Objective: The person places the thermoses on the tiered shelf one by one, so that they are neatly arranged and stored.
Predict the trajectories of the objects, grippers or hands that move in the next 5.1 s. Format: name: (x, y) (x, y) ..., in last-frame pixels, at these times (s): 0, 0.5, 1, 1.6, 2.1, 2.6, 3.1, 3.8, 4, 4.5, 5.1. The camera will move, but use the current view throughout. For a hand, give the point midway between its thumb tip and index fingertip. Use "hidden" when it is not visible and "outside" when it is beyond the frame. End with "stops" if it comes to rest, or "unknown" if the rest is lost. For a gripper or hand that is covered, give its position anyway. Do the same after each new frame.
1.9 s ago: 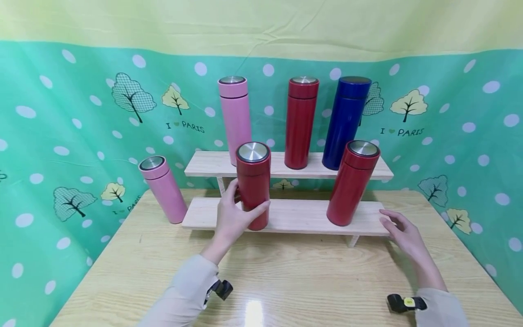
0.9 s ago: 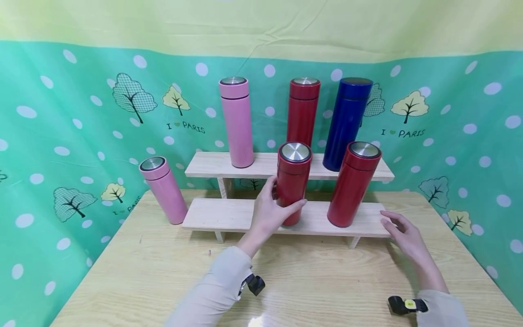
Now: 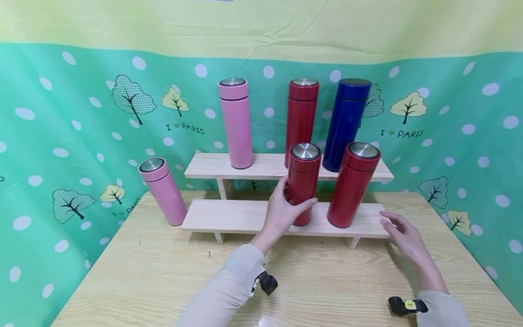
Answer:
left hand: (304, 186) (304, 185) (304, 185) (289, 183) (262, 189) (231, 194) (186, 195) (149, 200) (144, 198) (147, 194) (153, 190)

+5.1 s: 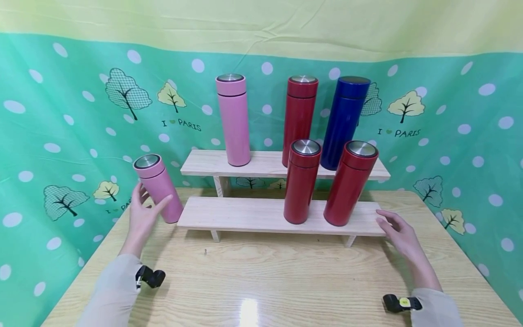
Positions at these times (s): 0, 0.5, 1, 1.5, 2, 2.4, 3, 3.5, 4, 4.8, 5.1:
pink thermos with silver lid: (159, 189) (160, 189) (159, 189) (159, 189) (150, 185) (138, 178) (147, 178) (165, 179) (183, 178) (212, 178) (221, 179)
left hand: (148, 187) (151, 188) (153, 187) (152, 187) (144, 184) (134, 178) (145, 178) (163, 180) (181, 180) (209, 180) (218, 180)

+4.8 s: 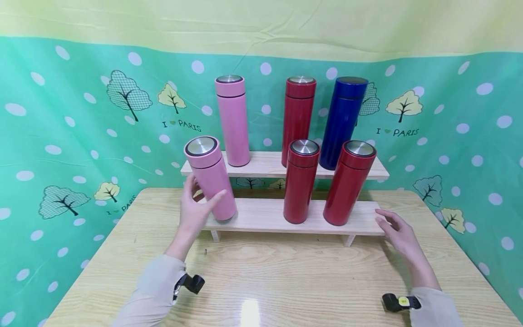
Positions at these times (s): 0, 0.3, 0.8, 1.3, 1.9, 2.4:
pink thermos with silver lid: (212, 178) (221, 179) (233, 180) (238, 181) stops
left hand: (209, 180) (218, 180) (230, 181) (236, 181) stops

